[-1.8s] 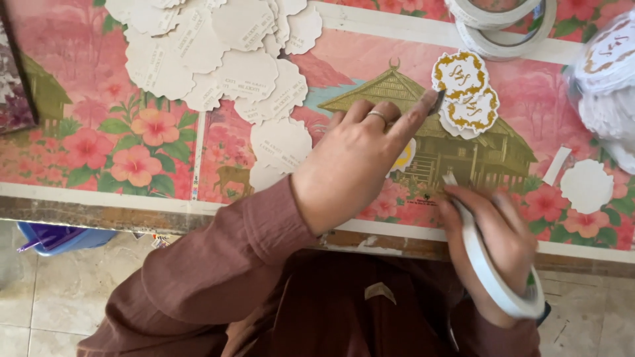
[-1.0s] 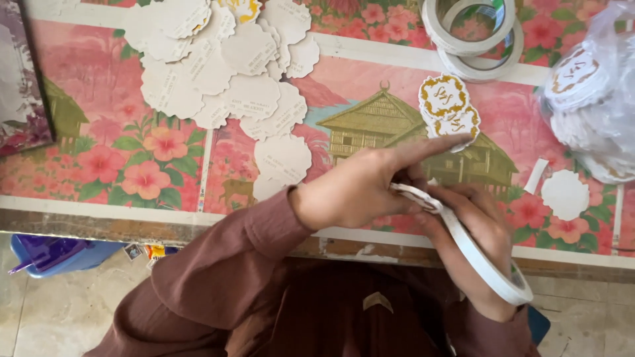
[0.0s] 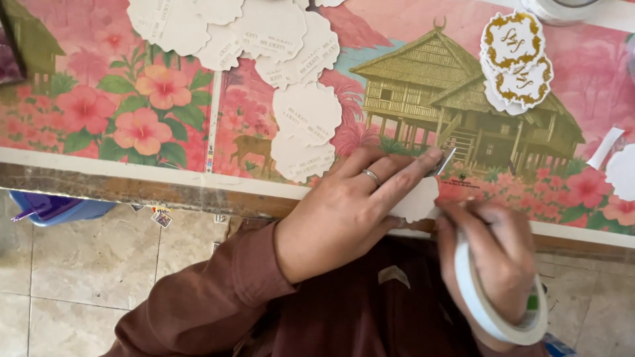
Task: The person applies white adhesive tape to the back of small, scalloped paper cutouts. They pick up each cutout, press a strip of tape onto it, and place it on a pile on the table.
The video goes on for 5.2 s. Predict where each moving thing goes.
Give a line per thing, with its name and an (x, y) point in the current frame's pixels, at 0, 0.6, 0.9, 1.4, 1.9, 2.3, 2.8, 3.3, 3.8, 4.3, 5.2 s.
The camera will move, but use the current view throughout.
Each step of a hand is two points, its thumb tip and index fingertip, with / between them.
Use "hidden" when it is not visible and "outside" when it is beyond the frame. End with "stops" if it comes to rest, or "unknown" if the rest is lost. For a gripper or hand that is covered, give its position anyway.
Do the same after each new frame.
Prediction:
white tape roll: (496, 290) (521, 300) (493, 310) (508, 323) (531, 284) (512, 273) (488, 309) (540, 307) (540, 304) (549, 303) (526, 249)
scalloped paper cutout: (415, 199) (399, 190) (395, 187) (395, 187) (402, 185) (414, 186) (410, 191) (425, 194) (411, 193) (411, 192) (296, 78)
left hand: (393, 200)/(436, 152) (382, 225)/(408, 203) (390, 267)/(378, 175) (369, 251)/(342, 184) (379, 229)/(398, 201) (391, 233)/(418, 211) (401, 232)/(426, 199) (416, 199)/(449, 163) (414, 185)/(426, 106) (416, 189)/(424, 107) (336, 97)/(285, 10)
right hand: (446, 209)/(448, 200) (446, 246)/(448, 214) (424, 281)/(414, 249) (468, 278)/(467, 258) (455, 215)/(463, 183) (438, 205)/(439, 182) (436, 255)/(445, 251) (502, 235)/(509, 236) (490, 229)/(502, 229) (501, 232)/(510, 235) (465, 185)/(495, 182)

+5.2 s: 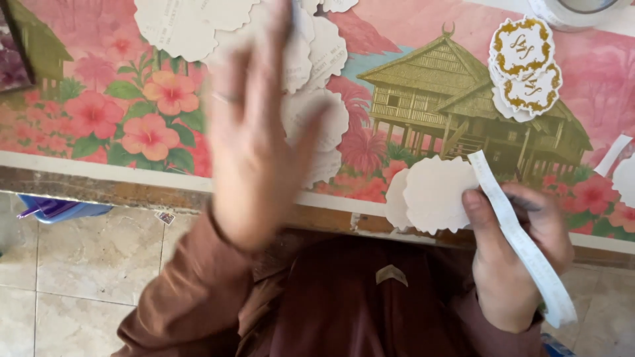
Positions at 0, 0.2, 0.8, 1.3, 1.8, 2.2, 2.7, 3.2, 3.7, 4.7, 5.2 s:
white tape roll: (531, 258) (521, 257) (562, 289) (512, 275) (534, 290) (517, 330) (541, 284) (513, 326) (508, 312) (547, 240) (541, 255)
scalloped paper cutout: (303, 87) (275, 59) (275, 59) (275, 59) (275, 59) (275, 59) (275, 59) hidden hidden hidden hidden
scalloped paper cutout: hidden hidden (418, 196) (416, 177) (422, 180) (417, 184) (422, 193) (282, 73) stops
scalloped paper cutout: (440, 193) (434, 192) (463, 203) (463, 203) (470, 197) (471, 208) (469, 207) (470, 260) (452, 259) (412, 191) (420, 193)
left hand: (344, 108)/(295, 25) (417, 188)/(431, 107) (406, 179)/(423, 146) (391, 218)/(415, 190) (418, 232)/(432, 197) (433, 236)/(436, 194) (419, 186)/(449, 136) (433, 229)/(444, 165) (433, 237)/(454, 205) (394, 244)/(413, 231) (413, 244)/(438, 214)
right hand: (471, 192)/(501, 190) (466, 190)/(493, 193) (512, 206)/(522, 199) (439, 203)/(429, 204) (468, 210)/(492, 191) (468, 273)/(480, 267) (466, 215)/(498, 194) (502, 288)/(499, 292) (467, 270)/(483, 271) (441, 209)/(425, 175) (439, 192)/(444, 181)

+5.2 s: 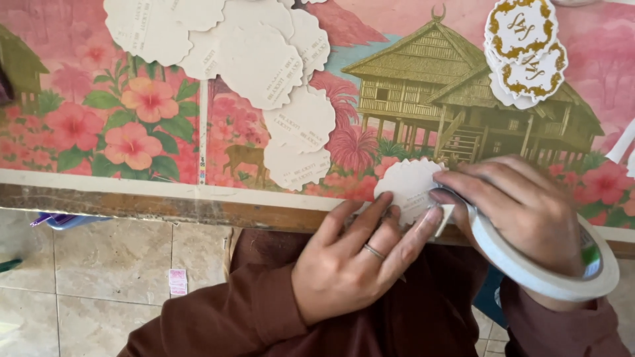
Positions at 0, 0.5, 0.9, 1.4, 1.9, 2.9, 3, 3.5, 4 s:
white tape roll: (544, 253) (568, 262) (556, 272) (523, 256) (523, 262) (514, 289) (521, 298) (539, 350) (550, 315)
scalloped paper cutout: (411, 190) (406, 190) (408, 193) (421, 200) (331, 116) (273, 98) stops
left hand: (404, 245)/(430, 212) (435, 253)/(421, 202) (402, 222)/(432, 190) (395, 219)/(422, 150) (314, 126)/(259, 48) (394, 233)/(431, 214) (400, 238)/(434, 208) (432, 241)/(435, 197) (413, 187)/(439, 150)
right hand: (434, 187)/(438, 176) (463, 241)/(462, 190) (491, 210)/(524, 189) (447, 189)/(477, 171) (461, 193)/(481, 175) (450, 211)/(443, 188) (454, 211)/(456, 191) (491, 293)/(503, 292) (502, 242)/(510, 245)

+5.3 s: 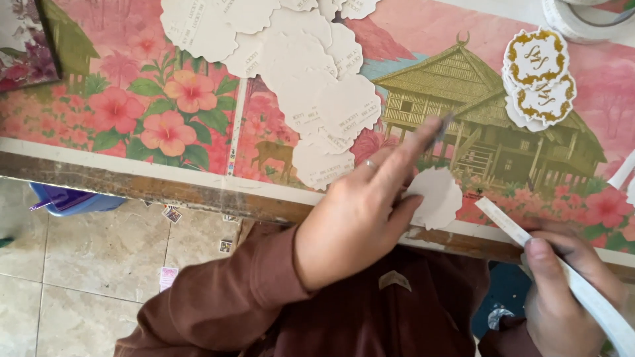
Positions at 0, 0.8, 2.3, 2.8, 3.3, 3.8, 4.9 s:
white tape roll: (595, 307) (540, 295) (557, 321) (570, 314) (528, 305) (523, 298) (561, 329)
scalloped paper cutout: (434, 197) (431, 198) (430, 197) (375, 161) (314, 120) stops
left hand: (413, 194)/(434, 126) (407, 239)/(436, 224) (417, 179)/(459, 147) (336, 112)/(323, 69) (421, 204)/(455, 174) (428, 232)/(458, 209) (438, 211)/(477, 177)
right hand: (532, 238)/(528, 241) (458, 224)/(450, 230) (521, 253)/(528, 245) (513, 234)/(519, 225) (470, 224)/(472, 210) (469, 217)/(468, 209) (519, 262)/(525, 262)

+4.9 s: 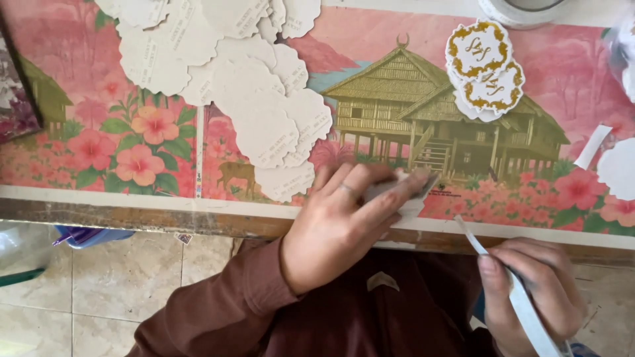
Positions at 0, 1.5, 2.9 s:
white tape roll: (531, 317) (525, 245) (522, 314)
scalloped paper cutout: (405, 198) (259, 92) (259, 92)
left hand: (398, 210)/(420, 173) (374, 207)/(407, 198) (395, 195)/(416, 154)
right hand: (486, 252)/(494, 252) (427, 196)/(428, 203) (482, 243)/(488, 234)

